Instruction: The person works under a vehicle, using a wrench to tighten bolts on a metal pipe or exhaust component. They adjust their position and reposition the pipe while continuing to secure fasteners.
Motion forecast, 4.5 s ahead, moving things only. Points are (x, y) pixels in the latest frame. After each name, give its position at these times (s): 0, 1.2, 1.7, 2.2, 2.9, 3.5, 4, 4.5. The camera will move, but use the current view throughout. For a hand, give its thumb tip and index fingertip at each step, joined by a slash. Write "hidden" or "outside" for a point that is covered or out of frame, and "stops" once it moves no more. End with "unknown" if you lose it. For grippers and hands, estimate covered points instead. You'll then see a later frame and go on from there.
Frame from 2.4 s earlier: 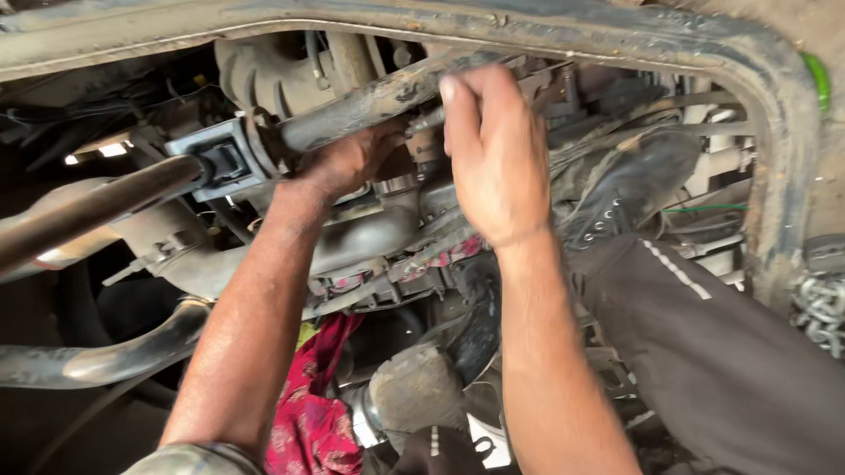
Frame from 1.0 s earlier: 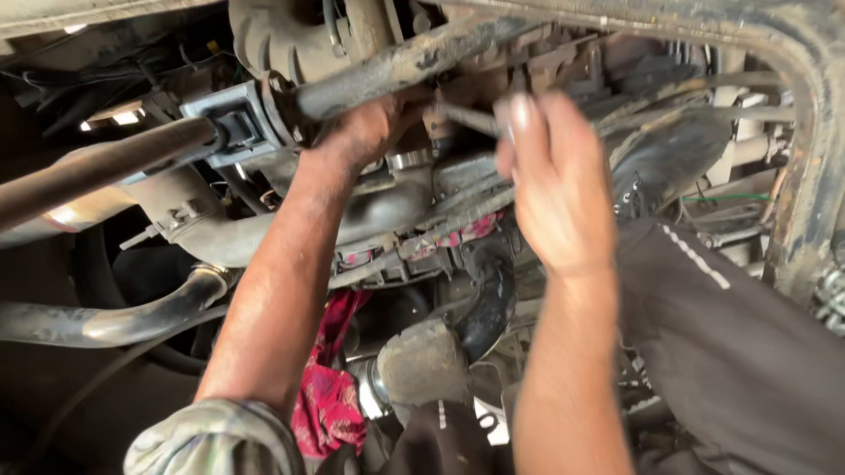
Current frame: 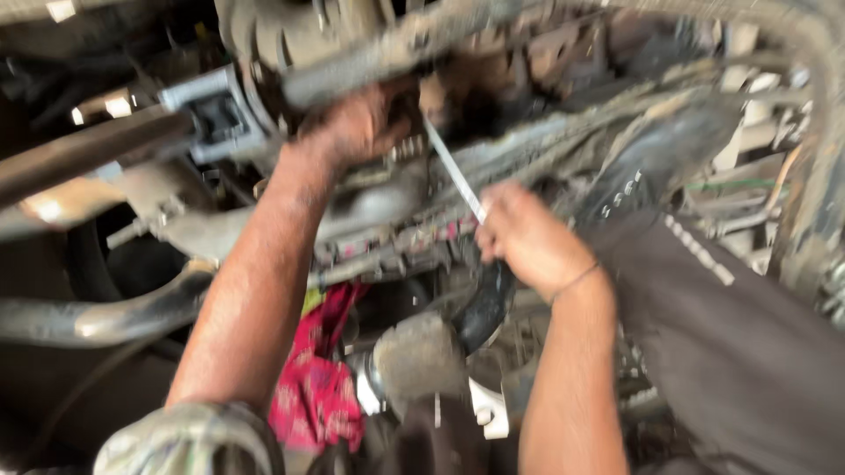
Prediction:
silver L-shaped socket wrench: (454, 172) (457, 162) (440, 62) (468, 156) (440, 60) (470, 147) (446, 152) (452, 156)
left hand: (414, 122)/(414, 83) (409, 124)/(411, 91) (404, 102)/(413, 85) (403, 104)/(402, 58) (412, 103)/(420, 81) (411, 106)/(410, 92) (416, 115)/(416, 90) (406, 100)/(413, 82)
right hand: (489, 211)/(479, 216) (496, 207)/(489, 224) outside/(448, 23) (505, 193)/(501, 207) outside (513, 178)/(506, 185) (477, 164)/(475, 164) outside

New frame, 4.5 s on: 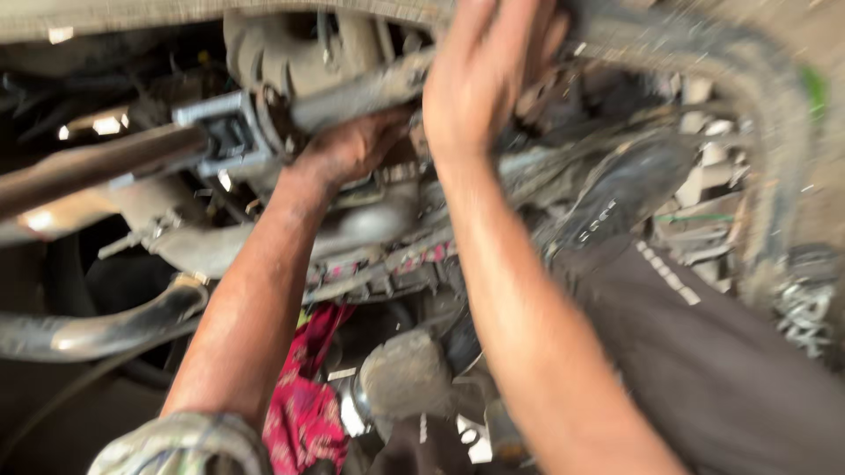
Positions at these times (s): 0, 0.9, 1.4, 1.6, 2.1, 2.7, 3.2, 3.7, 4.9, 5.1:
silver L-shaped socket wrench: (442, 184) (451, 189) (438, 189) (448, 191) (428, 133) (437, 136) (439, 188) hidden (435, 154) (438, 160)
left hand: (399, 132)/(406, 116) (416, 142)/(415, 136) (399, 152)/(398, 120) (407, 150)/(410, 121) (408, 134)/(410, 117) (409, 133)/(413, 118) (408, 152)/(412, 123) (400, 134)/(405, 119) (408, 140)/(411, 118) (406, 131)/(407, 114)
right hand: outside (523, 205)/(511, 184) (493, 204)/(481, 191) (541, 196)/(507, 175) (540, 63)/(473, 89) (519, 106)/(474, 113) (532, 204)/(504, 205) (518, 13)/(482, 67) (549, 121)/(504, 143) unknown

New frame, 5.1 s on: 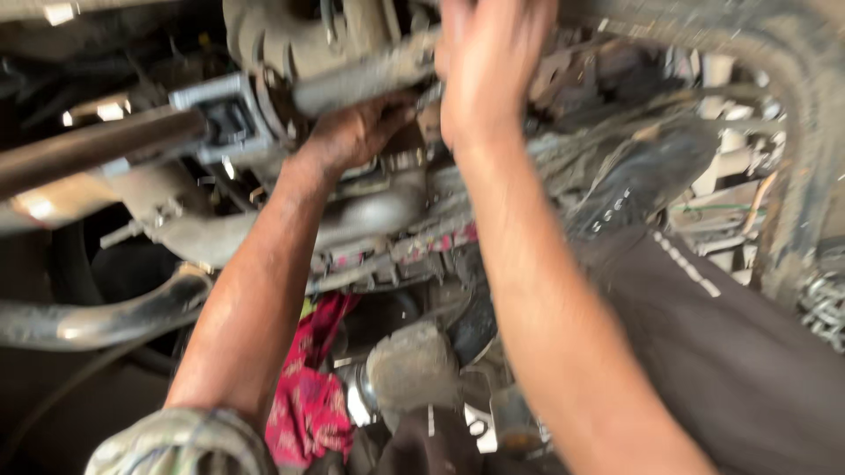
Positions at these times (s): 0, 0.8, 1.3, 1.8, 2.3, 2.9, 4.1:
silver L-shaped socket wrench: (446, 146) (454, 167) (456, 164) (458, 160) (443, 174) hidden (444, 173)
left hand: (412, 117)/(413, 99) (413, 121)/(415, 109) (410, 118)/(409, 97) (418, 122)/(416, 112) (409, 136)/(412, 106) (414, 125)/(412, 103) (414, 134)/(415, 109)

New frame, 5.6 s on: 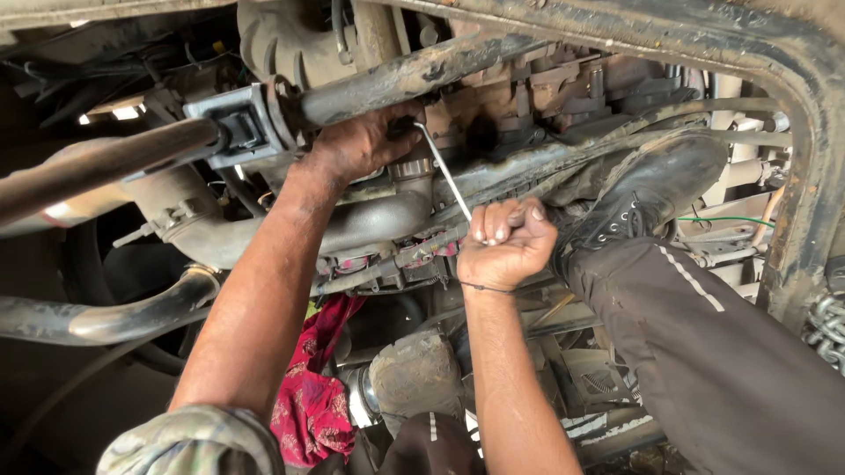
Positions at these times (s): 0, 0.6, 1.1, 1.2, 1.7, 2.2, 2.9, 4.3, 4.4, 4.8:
silver L-shaped socket wrench: (450, 181) (450, 174) (451, 161) (450, 155) (440, 113) (448, 129) (457, 174) (452, 162) (450, 160) (452, 154)
left hand: (417, 140)/(415, 114) (385, 117)/(390, 131) (380, 121)/(389, 131) (382, 120)/(389, 131) (384, 105)/(369, 116) (421, 125)/(432, 111) (423, 122)/(436, 118) (399, 115)/(393, 122) stops
right hand: (536, 211)/(516, 225) (523, 212)/(517, 232) (509, 176)/(517, 203) (507, 156)/(516, 184) (474, 5)/(460, 45) (510, 58)/(515, 91) (545, 208)/(532, 226) (531, 194)/(531, 210) (528, 189)/(530, 206) (520, 157)/(529, 180)

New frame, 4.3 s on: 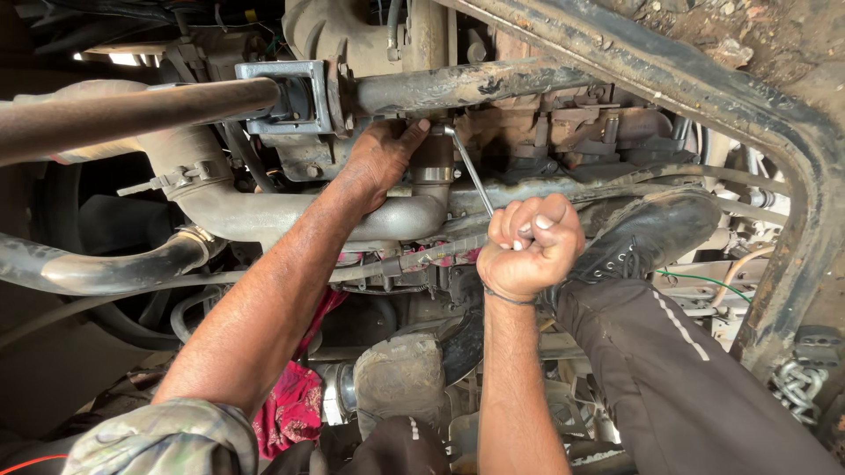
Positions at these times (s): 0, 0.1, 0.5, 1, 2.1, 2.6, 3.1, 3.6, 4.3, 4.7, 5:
silver L-shaped socket wrench: (475, 178) (476, 175) (481, 170) (488, 166) (490, 150) (491, 147) (473, 137) (477, 141) outside outside hidden
left hand: (426, 122)/(415, 128) (427, 123)/(414, 128) (428, 125)/(417, 132) (430, 125)/(415, 136) (427, 125)/(415, 141) (430, 132)/(414, 141) (426, 167)/(410, 180) (455, 201)/(411, 187) (454, 199)/(419, 173) (425, 191)/(409, 169) (225, 222)/(229, 207)
right hand: (545, 222)/(542, 238) (545, 217)/(543, 234) (546, 186)/(550, 209) (559, 161)/(562, 186) (557, 110)/(564, 138) (570, 95)/(564, 128) (491, 126)/(513, 115) (502, 152)/(505, 154) outside outside unknown

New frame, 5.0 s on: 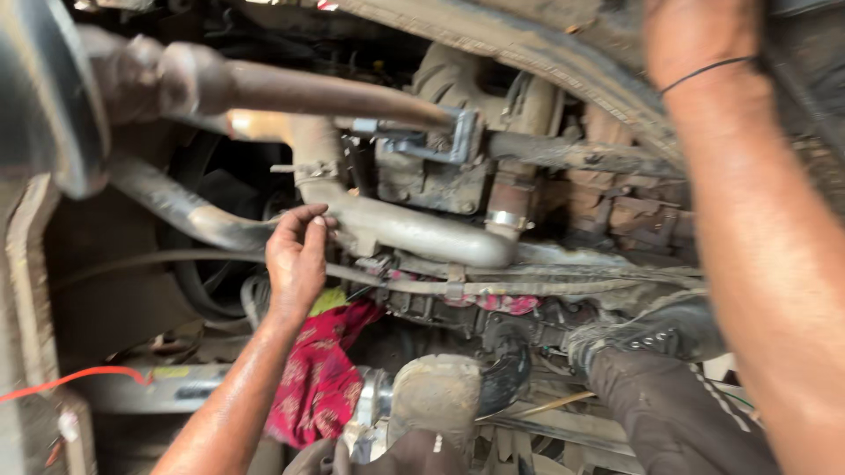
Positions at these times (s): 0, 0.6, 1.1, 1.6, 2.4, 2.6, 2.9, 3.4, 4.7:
small metal bolt: hidden (497, 193) (402, 275) (338, 297) (353, 282) (355, 282) (356, 282) (353, 281) (349, 275)
left hand: (322, 220)/(328, 208) (329, 206)/(350, 204) (337, 206)/(356, 204) (327, 196)/(340, 200) (322, 200)/(335, 204) (325, 199)/(337, 203) (327, 197)/(344, 202) (325, 197)/(345, 206) (322, 183)/(327, 186)

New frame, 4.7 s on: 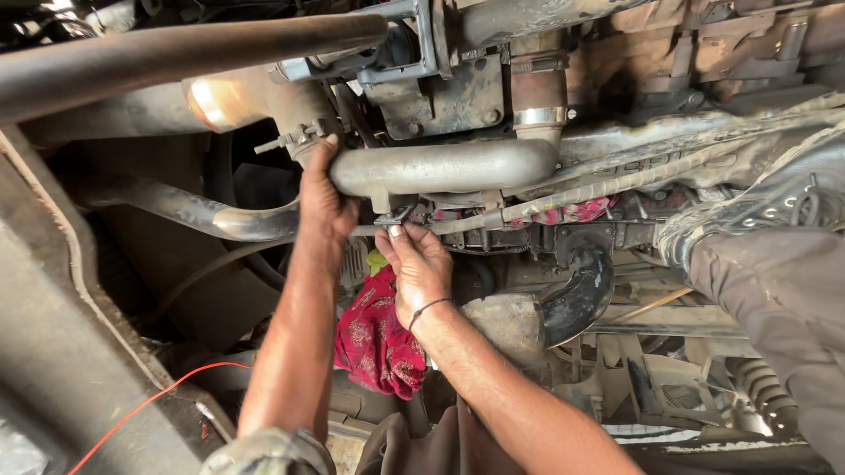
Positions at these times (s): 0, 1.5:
right hand: (396, 232)/(399, 228) (406, 228)/(383, 238)

